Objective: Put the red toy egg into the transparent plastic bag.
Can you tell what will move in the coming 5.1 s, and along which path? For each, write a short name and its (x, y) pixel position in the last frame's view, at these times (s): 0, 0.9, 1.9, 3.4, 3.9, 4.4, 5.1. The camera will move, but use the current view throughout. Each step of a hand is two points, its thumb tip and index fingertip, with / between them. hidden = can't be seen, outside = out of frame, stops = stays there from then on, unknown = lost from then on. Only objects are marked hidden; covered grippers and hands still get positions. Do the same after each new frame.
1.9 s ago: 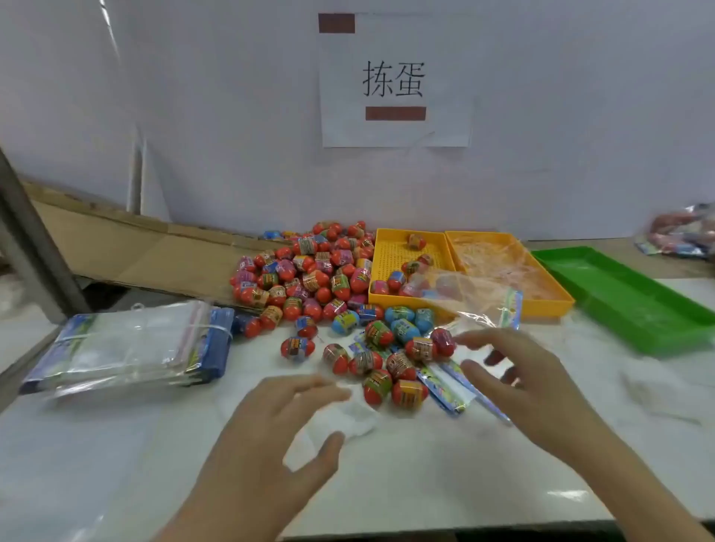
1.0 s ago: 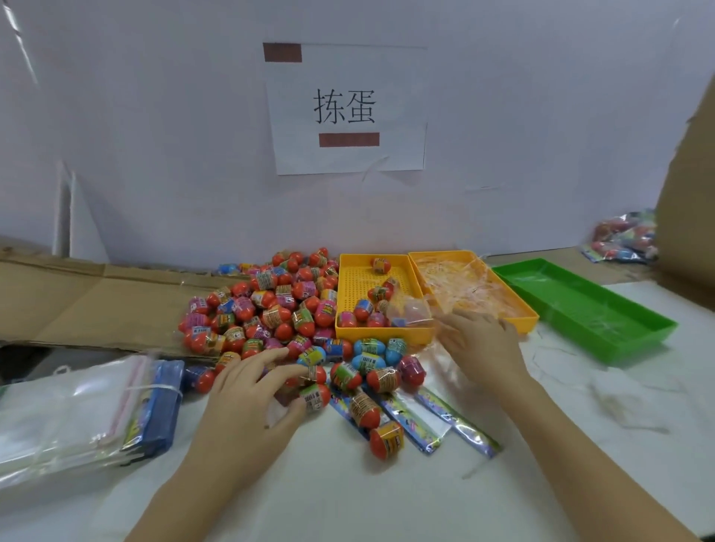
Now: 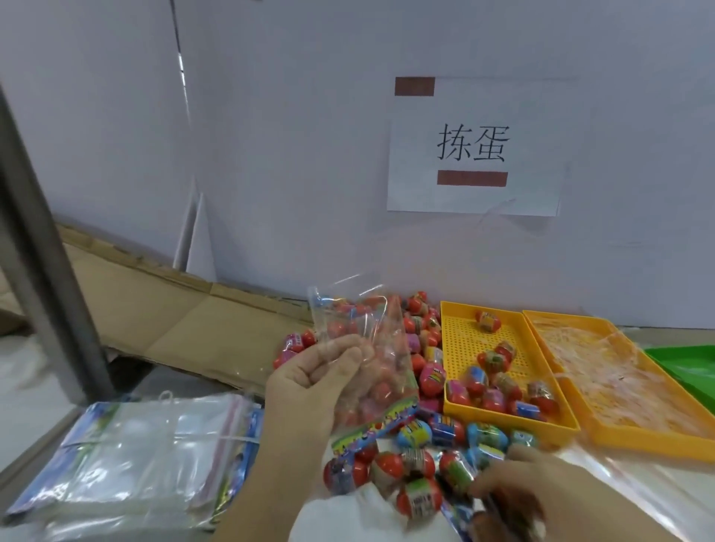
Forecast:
transparent plastic bag with colorful header: (364, 367) (415, 413) (430, 437) (447, 427) (426, 395) (408, 375) (449, 495)
red toy egg with brown label: hidden (518, 356) (464, 377) (499, 378) (516, 360) (501, 378) (470, 442)
left hand: (361, 365)/(363, 345) (404, 402)/(411, 376) (438, 442)/(432, 381) (437, 418)/(430, 363) (421, 406)/(413, 382) (352, 364)/(359, 337) (423, 408)/(431, 403)

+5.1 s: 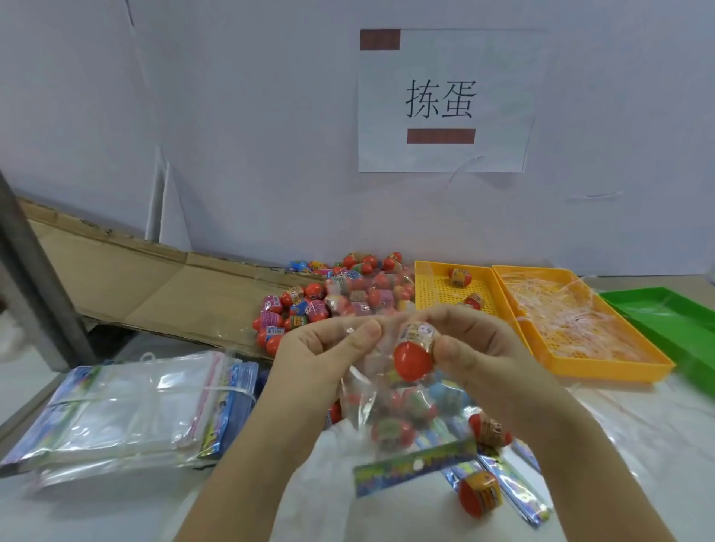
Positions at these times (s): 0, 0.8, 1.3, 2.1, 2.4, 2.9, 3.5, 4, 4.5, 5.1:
transparent plastic bag with colorful header: (397, 393) (379, 319) (378, 344) (353, 345) (405, 332) (392, 371) (381, 360) (372, 363) (378, 363) (389, 367)
red toy egg with brown label: (414, 350) (411, 324) (461, 285) (415, 307) (443, 292) (406, 328) (425, 323) (445, 288) (419, 300) (395, 324)
left hand: (383, 338)/(394, 337) (395, 362)/(403, 288) (389, 347)/(355, 296) (323, 315)/(321, 332) (363, 357)/(391, 321) (391, 336)/(395, 328) (381, 345)/(366, 330) (386, 334)/(380, 330) (406, 342)/(390, 324) (425, 353)/(408, 303)
right hand: (429, 330)/(397, 320) (432, 315)/(386, 306) (488, 275)/(443, 286) (427, 298)/(386, 306) (464, 292)/(435, 289) (429, 331)/(405, 304) (456, 327)/(422, 300) (456, 305)/(469, 262) (417, 316)/(430, 278) (404, 330)/(392, 293)

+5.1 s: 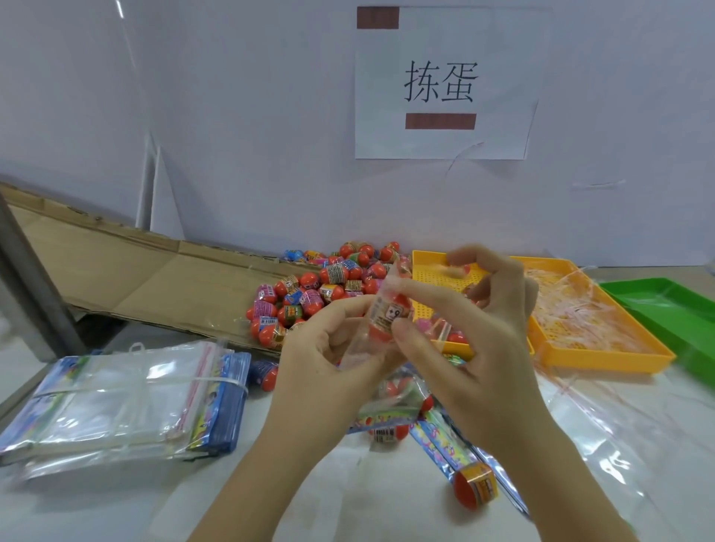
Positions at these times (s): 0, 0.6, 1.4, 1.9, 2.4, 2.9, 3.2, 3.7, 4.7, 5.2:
transparent plastic bag with colorful header: (382, 358) (363, 341) (345, 307) (365, 305) (398, 331) (396, 326) (390, 333) (369, 306) (402, 334) (405, 343)
red toy egg with brown label: (389, 313) (363, 344) (330, 333) (330, 330) (366, 351) (383, 354) (375, 357) (342, 329) (374, 355) (376, 360)
red toy egg with green label: (388, 430) (388, 430) (389, 431) (497, 270) (440, 299) (420, 337) (417, 358) (395, 327) (415, 363) (421, 365)
red toy egg with green label: (416, 396) (416, 396) (416, 396) (416, 396) (416, 396) (416, 396) (416, 396) (416, 396) (455, 282) (462, 273)
left hand: (420, 343)/(403, 291) (361, 317)/(360, 295) (332, 304)/(338, 301) (363, 319)/(345, 285) (411, 353)/(402, 298) (387, 334)/(394, 306) (389, 329)/(398, 307) (381, 345)/(369, 296) (424, 387)/(412, 308) (413, 389)/(412, 309)
right hand: (398, 319)/(386, 281) (364, 370)/(365, 315) (376, 425)/(381, 401) (505, 274)/(500, 237) (439, 308)/(440, 284) (445, 304)/(483, 217) (399, 318)/(389, 302) (442, 275)/(430, 289) (452, 284)/(451, 246) (458, 271)/(465, 253)

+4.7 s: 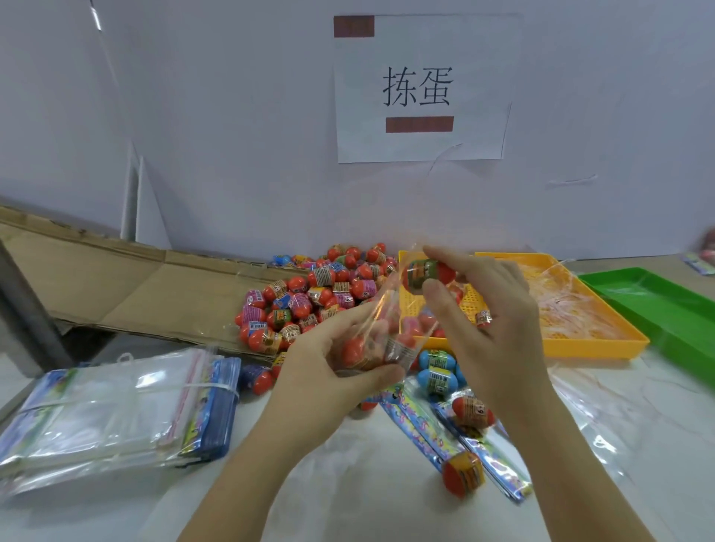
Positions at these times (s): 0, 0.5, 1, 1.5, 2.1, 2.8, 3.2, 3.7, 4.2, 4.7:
transparent plastic bag with colorful header: (385, 330) (390, 339) (382, 352) (342, 340) (365, 338) (375, 349) (382, 350) (367, 360) (375, 359) (370, 364)
red toy egg with brown label: (360, 351) (362, 357) (347, 364) (329, 371) (350, 380) (357, 382) (361, 383) hidden hidden hidden
red toy egg with green label: (397, 355) (404, 358) (386, 356) (366, 353) (379, 368) (386, 377) (390, 383) (373, 388) (382, 388) (390, 392)
red toy egg with green label: (428, 275) (435, 267) (389, 350) (331, 331) hidden hidden (375, 355) (371, 357) stops
blue toy egg with green label: (437, 381) (437, 381) (437, 381) (437, 378) (415, 278) (399, 296) (418, 294) (372, 340) (422, 291) (393, 295)
left hand: (409, 380)/(394, 304) (400, 383)/(395, 306) (409, 349)/(409, 330) (334, 305)/(346, 307) (370, 321)/(363, 297) (390, 332)/(382, 290) (368, 315)/(375, 285) (351, 313)/(369, 311) (360, 311)/(377, 316) (360, 313)/(382, 325)
right hand: (430, 279)/(428, 243) (435, 267)/(442, 249) (378, 317)/(374, 300) (426, 363)/(421, 349) (417, 297)/(438, 256) (401, 301)/(402, 273) (438, 280)/(437, 263) (353, 345)/(397, 269) (413, 284)/(453, 249) (397, 294)/(403, 262)

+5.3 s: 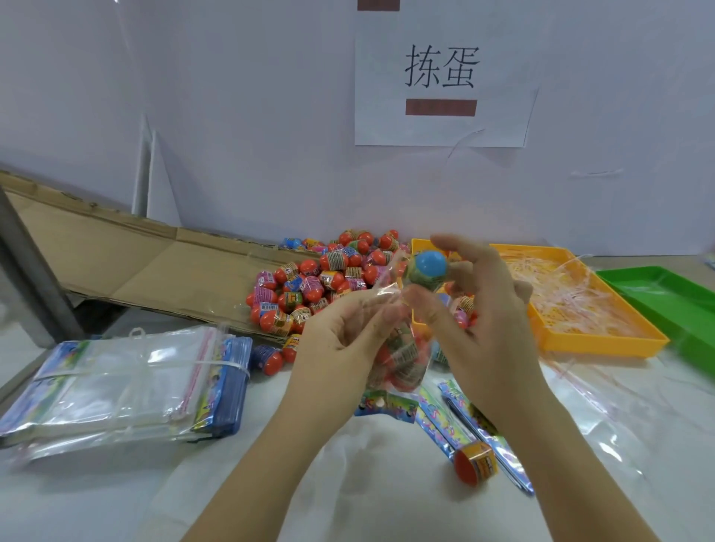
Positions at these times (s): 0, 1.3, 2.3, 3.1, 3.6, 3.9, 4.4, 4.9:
transparent plastic bag with colorful header: (393, 341) (390, 338) (376, 339) (381, 363) (382, 367) (382, 341) (381, 323) (388, 343)
red toy egg with brown label: hidden hidden hidden hidden hidden (373, 372) (358, 344) (370, 366)
red toy egg with green label: (407, 372) hidden hidden (394, 393) (402, 387) (408, 354) (406, 341) (415, 368)
red toy egg with green label: (398, 344) hidden hidden hidden hidden hidden (381, 314) (399, 341)
blue toy egg with green label: (426, 270) (398, 295) (463, 264) (404, 292) (374, 340) (354, 321) (361, 285) (373, 332)
left hand: (404, 309)/(410, 298) (407, 325)/(396, 279) (367, 298)/(378, 289) (412, 361)/(381, 283) (414, 352)/(387, 282) (401, 324)/(363, 268) (369, 295)/(373, 278) (383, 309)/(386, 303)
right hand: (404, 286)/(430, 239) (390, 302)/(402, 279) (469, 251)/(472, 237) (400, 294)/(408, 270) (383, 303)/(370, 313) (399, 300)/(409, 254) (396, 312)/(401, 258) (391, 302)/(382, 301)

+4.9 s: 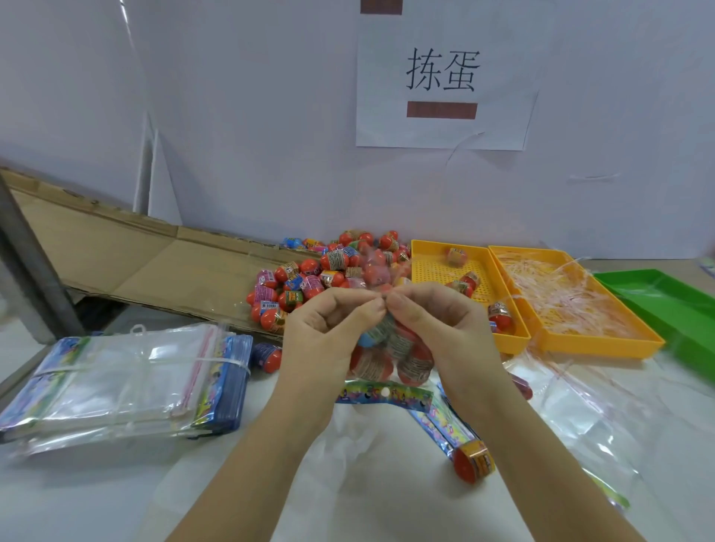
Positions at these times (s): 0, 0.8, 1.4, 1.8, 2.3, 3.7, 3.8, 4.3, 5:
transparent plastic bag with colorful header: (389, 341) (378, 339) (394, 325) (379, 328) (390, 335) (395, 358) (391, 356) (390, 345) (389, 335)
red toy egg with brown label: (371, 363) (359, 372) (375, 360) (360, 357) (372, 365) (368, 375) (367, 368) (363, 353) (363, 346)
red toy egg with green label: (416, 365) (407, 368) (425, 352) (408, 355) (422, 361) (427, 378) (424, 376) (417, 367) (411, 360)
red toy egg with green label: (400, 339) (386, 337) (401, 323) (390, 326) (400, 329) (403, 344) (406, 341) (406, 329) (399, 325)
blue toy egg with green label: (374, 330) (354, 323) (372, 307) (362, 306) (369, 309) (374, 315) (376, 313) (379, 300) (377, 295)
left hand: (384, 307)/(387, 301) (359, 285)/(349, 273) (352, 291)/(367, 282) (342, 283)/(351, 279) (341, 285)/(347, 245) (372, 310)/(359, 303) (373, 314)/(365, 286) (345, 298)/(365, 291) (398, 298)/(401, 309)
right hand: (392, 301)/(383, 300) (390, 296)/(401, 271) (423, 287)/(422, 288) (425, 302)/(416, 290) (442, 301)/(439, 283) (465, 305)/(471, 312) (467, 311)/(470, 313) (474, 308)/(476, 310) (455, 318)/(470, 319)

